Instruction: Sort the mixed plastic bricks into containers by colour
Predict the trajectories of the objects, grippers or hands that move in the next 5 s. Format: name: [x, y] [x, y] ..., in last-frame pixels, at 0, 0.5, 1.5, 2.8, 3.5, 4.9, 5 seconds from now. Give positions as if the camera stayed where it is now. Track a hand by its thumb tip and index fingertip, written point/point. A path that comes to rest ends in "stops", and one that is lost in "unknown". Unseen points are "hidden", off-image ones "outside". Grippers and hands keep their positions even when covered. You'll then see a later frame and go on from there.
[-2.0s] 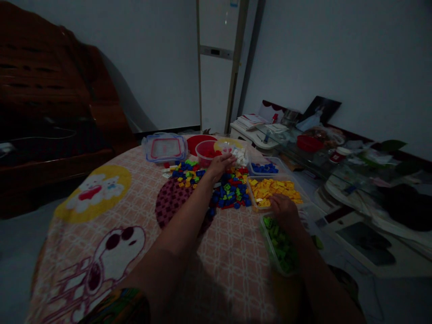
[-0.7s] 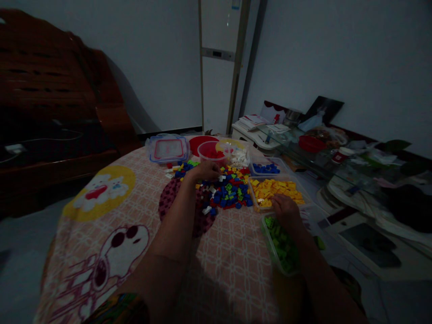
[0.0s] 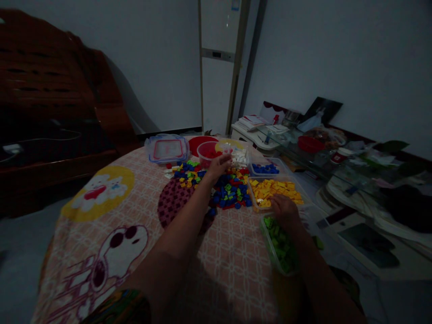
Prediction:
left hand: [234, 163]/[233, 157] [211, 190]/[214, 186] [225, 171]/[224, 169] [199, 176]/[200, 175] [248, 170]/[250, 166] [236, 167]/[235, 166] [244, 165]/[242, 163]

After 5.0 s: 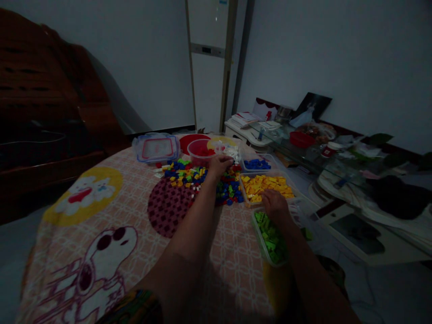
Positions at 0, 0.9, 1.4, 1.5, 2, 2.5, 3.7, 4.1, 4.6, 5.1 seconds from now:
left hand: [234, 162]/[233, 160] [226, 178]/[230, 175] [227, 178]/[229, 177] [227, 177]/[229, 176] [242, 164]/[242, 164] [231, 172]/[233, 172] [249, 167]/[248, 161] [229, 170]/[232, 169] [210, 175]/[214, 173] [217, 171]/[220, 169]

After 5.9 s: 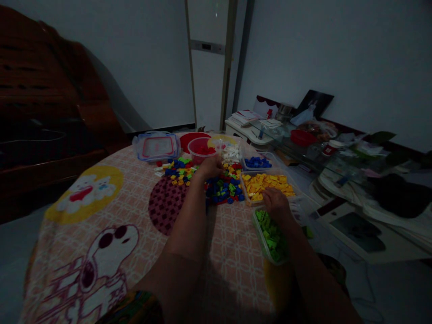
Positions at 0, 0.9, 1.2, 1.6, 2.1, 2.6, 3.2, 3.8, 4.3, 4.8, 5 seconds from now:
left hand: [223, 173]/[223, 172] [217, 181]/[221, 168] [216, 181]/[224, 168] [217, 174]/[221, 163] [232, 165]/[231, 162] [230, 163]/[230, 159] [214, 180]/[214, 178] [226, 187]/[228, 182] [231, 177]/[234, 175] [241, 168]/[243, 164] [234, 179]/[235, 176]

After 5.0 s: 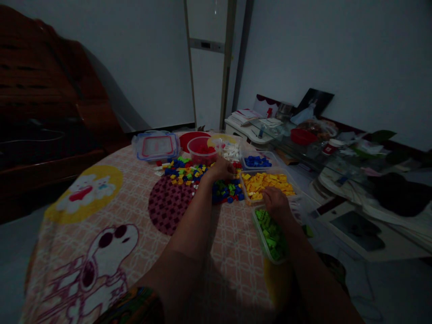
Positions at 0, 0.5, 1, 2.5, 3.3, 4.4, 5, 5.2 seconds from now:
left hand: [233, 178]/[235, 175] [230, 179]/[233, 179] [242, 163]/[243, 163] [233, 178]/[234, 178] [234, 178]/[235, 176] [234, 178]/[235, 177] [250, 165]/[249, 157] [245, 166]/[247, 162]

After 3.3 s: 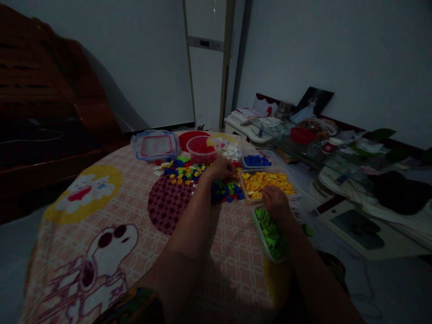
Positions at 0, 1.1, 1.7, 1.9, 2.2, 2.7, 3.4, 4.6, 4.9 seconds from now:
left hand: [233, 177]/[235, 175] [234, 177]/[234, 176] [250, 164]/[248, 156] [245, 165]/[246, 161] [231, 181]/[235, 180] [235, 183]/[235, 180] [249, 164]/[249, 157] [233, 177]/[235, 179] [244, 165]/[244, 166]

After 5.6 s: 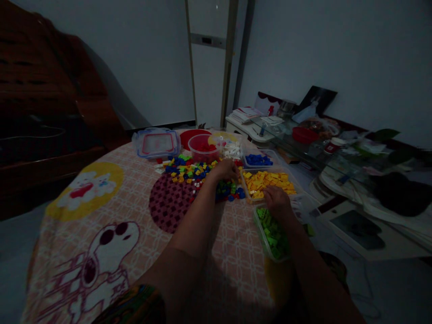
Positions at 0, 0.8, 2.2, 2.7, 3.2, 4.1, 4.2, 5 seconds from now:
left hand: [237, 178]/[238, 177] [235, 180]/[236, 180] [233, 174]/[235, 174] [239, 200]/[240, 193] [239, 174]/[236, 174] [236, 170]/[242, 163] [237, 172]/[243, 167] [236, 170]/[239, 169]

